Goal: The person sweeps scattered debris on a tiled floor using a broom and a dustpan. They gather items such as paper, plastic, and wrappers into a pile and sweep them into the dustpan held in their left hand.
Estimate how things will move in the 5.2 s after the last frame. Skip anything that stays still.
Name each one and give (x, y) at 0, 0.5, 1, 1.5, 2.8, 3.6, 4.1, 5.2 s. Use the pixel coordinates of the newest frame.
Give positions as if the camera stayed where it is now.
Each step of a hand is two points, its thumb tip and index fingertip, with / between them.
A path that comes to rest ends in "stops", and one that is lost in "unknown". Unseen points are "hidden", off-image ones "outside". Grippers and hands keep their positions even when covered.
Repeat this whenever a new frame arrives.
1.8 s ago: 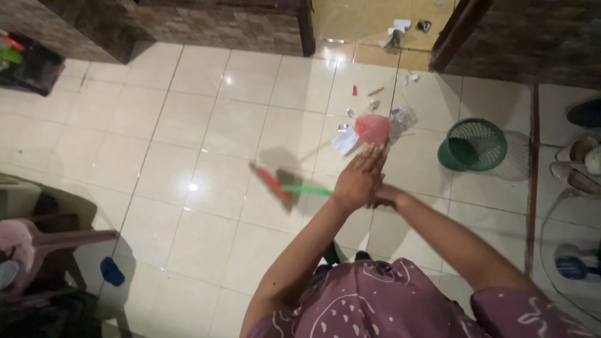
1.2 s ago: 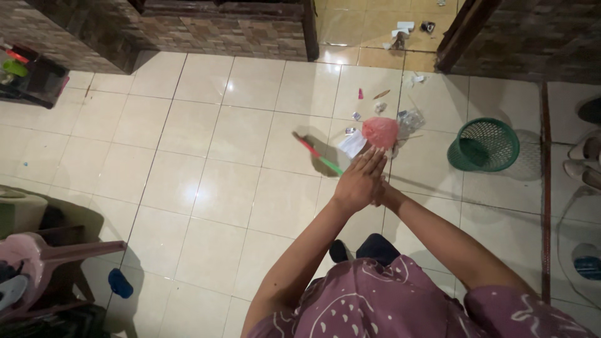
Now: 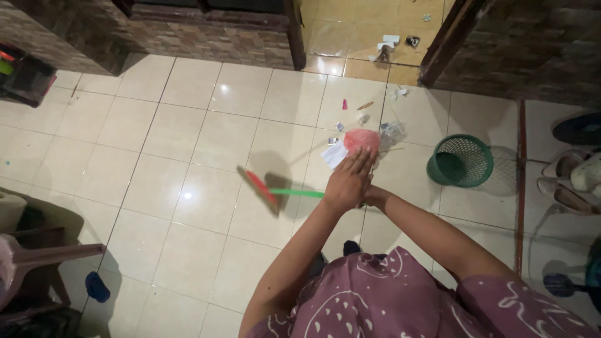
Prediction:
broom with green handle and red head: (269, 192) (307, 160) (244, 192) (280, 127) (310, 156) (338, 137) (371, 103) (388, 127)
pink plastic bag: (362, 141) (362, 141) (362, 141) (362, 141) (362, 141) (362, 141) (396, 87) (415, 80)
white paper sheet: (334, 154) (334, 154) (334, 154) (334, 154) (334, 154) (334, 154) (355, 106) (446, 29)
left hand: (370, 177)/(371, 153) (360, 175)/(359, 154) (349, 163)/(349, 143) (317, 152)/(319, 133) (384, 123)/(387, 103) (417, 124)/(427, 102) (432, 119)/(443, 99) (466, 104)/(470, 87)
right hand: (337, 198)/(326, 179) (332, 186)/(325, 172) (328, 171)/(329, 149) (307, 152)/(303, 145) (371, 155)/(366, 151) (399, 157)/(398, 156) (390, 139)/(390, 120) (458, 138)/(460, 139)

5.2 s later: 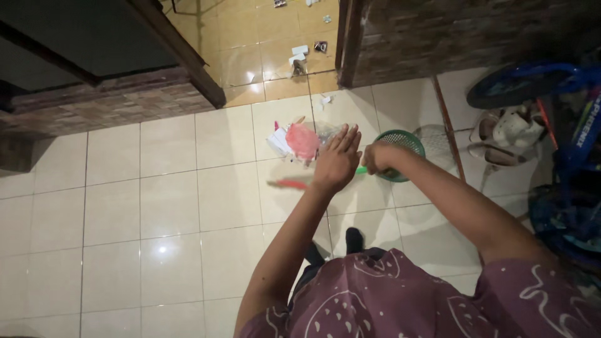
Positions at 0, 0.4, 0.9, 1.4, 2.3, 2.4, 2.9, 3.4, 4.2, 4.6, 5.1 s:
broom with green handle and red head: (300, 185) (312, 161) (317, 188) (313, 137) (311, 120) (312, 131) (314, 127) (305, 150) (310, 129) (310, 150) (292, 152)
pink plastic bag: (302, 141) (302, 141) (302, 141) (302, 141) (297, 81) (288, 92) stops
clear crumpled plastic wrapper: (328, 134) (328, 134) (328, 134) (329, 112) (323, 94) stops
left hand: (359, 154)/(358, 134) (368, 152)/(366, 132) (375, 145)/(375, 121) (370, 131)/(372, 111) (369, 114)/(370, 95) (370, 113)/(372, 93) (365, 113)/(365, 95) (369, 114)/(370, 94) (372, 94)/(373, 73) (365, 98)/(361, 78) (368, 101)/(358, 73)
right hand: (372, 170)/(374, 168) (354, 163)/(351, 157) (371, 153)/(370, 151) (368, 149)/(364, 148) (385, 126)/(379, 122) (390, 124)/(382, 121) (385, 131)/(384, 128) (398, 123)/(390, 121) (378, 109)/(380, 110) (340, 115)/(333, 117) (349, 129)/(343, 128)

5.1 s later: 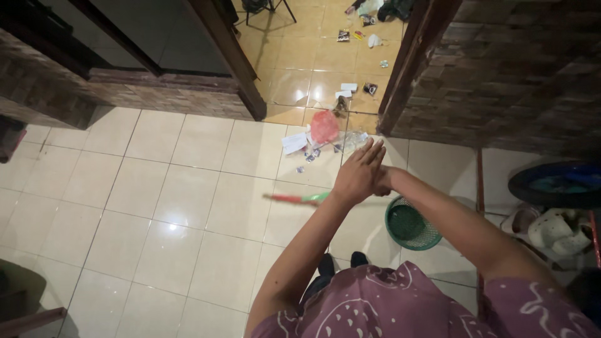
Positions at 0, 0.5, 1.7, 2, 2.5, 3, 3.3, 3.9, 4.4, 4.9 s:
broom with green handle and red head: (300, 200) (304, 187) (263, 159) (247, 204) (270, 158) (247, 203) (271, 158) (247, 188) (268, 172) (253, 180)
left hand: (383, 181)/(381, 150) (364, 167)/(362, 149) (324, 152)/(325, 133) (323, 155)/(324, 136) (324, 148)/(324, 130) (326, 132)/(325, 114) (322, 128)/(321, 110) (329, 124)/(329, 105) (323, 129)/(323, 111) (327, 131)/(327, 113)
right hand: (365, 191)/(360, 187) (337, 175)/(330, 160) (304, 174)/(299, 169) (303, 172)/(300, 174) (304, 166)/(302, 166) (313, 186)/(310, 184) (301, 161)/(297, 158) (310, 172)/(309, 173) (312, 162)/(306, 158) (313, 165)/(311, 166)

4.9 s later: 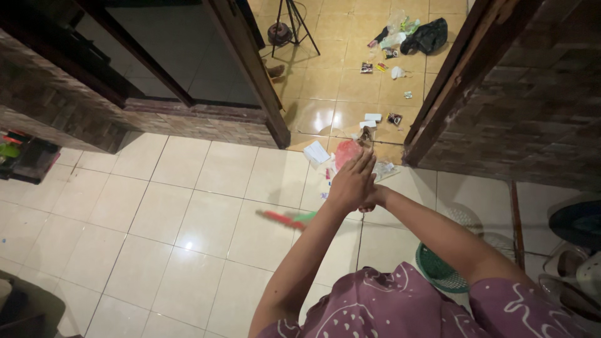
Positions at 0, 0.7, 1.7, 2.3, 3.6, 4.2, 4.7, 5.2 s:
broom with green handle and red head: (291, 220) (319, 176) (328, 149) (283, 199) (302, 176) (313, 175) (330, 156) (334, 164)
white paper sheet: (316, 153) (316, 153) (320, 134) (326, 126) stops
left hand: (374, 175)/(373, 157) (373, 174)/(371, 156) (368, 151)/(368, 134) (367, 151)/(368, 133) (356, 155)/(356, 137) (373, 147)/(376, 127) (384, 144)/(384, 129) (395, 143)/(398, 124)
right hand: (350, 204)/(348, 205) (355, 185)/(347, 174) (380, 176)/(383, 178) (344, 172)/(346, 153) (342, 175)/(335, 166) (374, 171)/(370, 169) (363, 160)/(359, 145) (407, 169)/(411, 171)

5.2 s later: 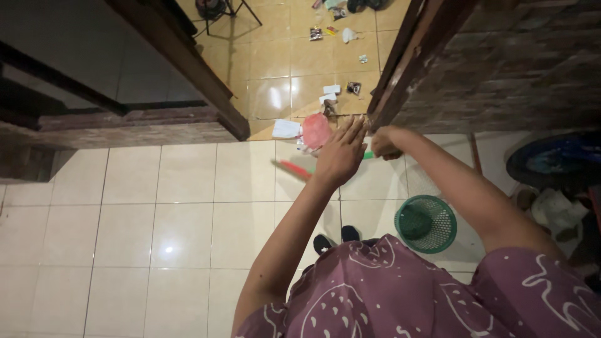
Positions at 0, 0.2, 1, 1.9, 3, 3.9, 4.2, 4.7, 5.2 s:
broom with green handle and red head: (301, 171) (309, 182) (325, 157) (332, 144) (277, 119) (262, 144) (267, 116) (258, 135) (268, 102)
left hand: (364, 146)/(364, 123) (370, 143)/(370, 120) (389, 131)/(390, 110) (401, 130)/(400, 112) (331, 125)/(328, 107) (321, 122)/(320, 103) (317, 109)/(314, 91) (327, 90)/(325, 73) (330, 82)/(328, 65)
right hand: (378, 158)/(382, 159) (389, 162)/(390, 162) (412, 138)/(411, 139) (413, 135)/(411, 133) (318, 144)/(313, 130) (312, 134)/(311, 124) (310, 117)/(309, 106) (333, 131)/(327, 126) (312, 83)/(322, 69)

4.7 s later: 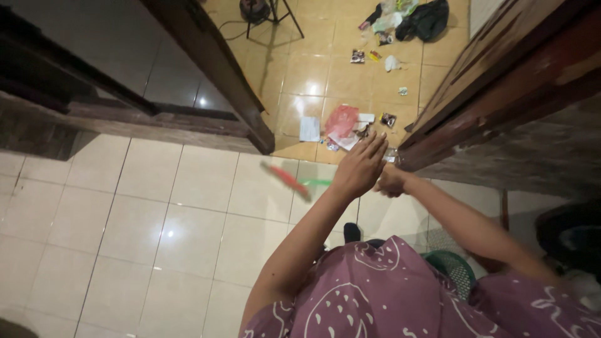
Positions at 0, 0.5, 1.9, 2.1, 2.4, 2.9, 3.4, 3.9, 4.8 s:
broom with green handle and red head: (296, 182) (314, 153) (313, 120) (304, 141) (303, 160) (317, 105) (306, 131) (326, 81) (322, 72)
pink plastic bag: (342, 121) (342, 121) (342, 121) (342, 121) (342, 121) (342, 121) (342, 121) (342, 121) (345, 84)
white paper sheet: (309, 129) (309, 129) (317, 106) (323, 95) (323, 95) (323, 95) (323, 95) (323, 95) (329, 74)
left hand: (384, 162)/(384, 142) (388, 152)/(388, 133) (374, 134)/(377, 115) (378, 136)/(382, 114) (381, 138)/(386, 115) (384, 108)/(387, 88) (387, 96)/(393, 76) (389, 90)/(396, 69) (382, 81)/(389, 64)
right hand: (372, 187)/(366, 178) (362, 139)/(376, 127) (350, 130)/(353, 119) (357, 135)/(354, 127) (357, 132)/(358, 119) (355, 117)/(357, 102) (364, 111)/(363, 97) (364, 107)/(365, 91) (360, 101)/(367, 82)

